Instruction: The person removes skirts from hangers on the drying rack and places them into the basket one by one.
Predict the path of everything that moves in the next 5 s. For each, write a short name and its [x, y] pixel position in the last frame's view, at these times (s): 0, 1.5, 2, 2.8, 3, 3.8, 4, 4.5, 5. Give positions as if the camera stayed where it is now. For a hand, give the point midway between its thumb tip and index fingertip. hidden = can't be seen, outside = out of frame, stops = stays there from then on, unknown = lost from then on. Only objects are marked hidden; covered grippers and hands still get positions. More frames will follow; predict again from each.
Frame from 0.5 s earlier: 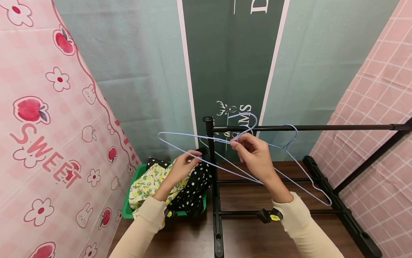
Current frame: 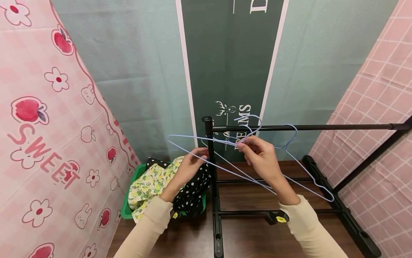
light blue wire hanger: [234, 155] [255, 159] [263, 160] [280, 161] [288, 161] [309, 162] [315, 162] [324, 161] [310, 160]
right hand: [244, 147] [266, 152] [276, 152] [297, 154] [303, 154] [329, 155] [335, 155] [344, 154] [329, 152]

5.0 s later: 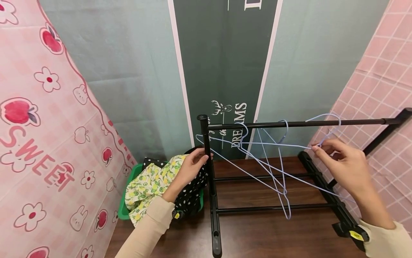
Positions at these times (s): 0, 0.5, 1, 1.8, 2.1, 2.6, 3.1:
light blue wire hanger: [305, 158] [300, 161] [288, 162] [269, 156] [266, 156] [262, 156] [260, 157]
right hand: [324, 150] [314, 155] [296, 157] [275, 147] [272, 146] [267, 147] [265, 148]

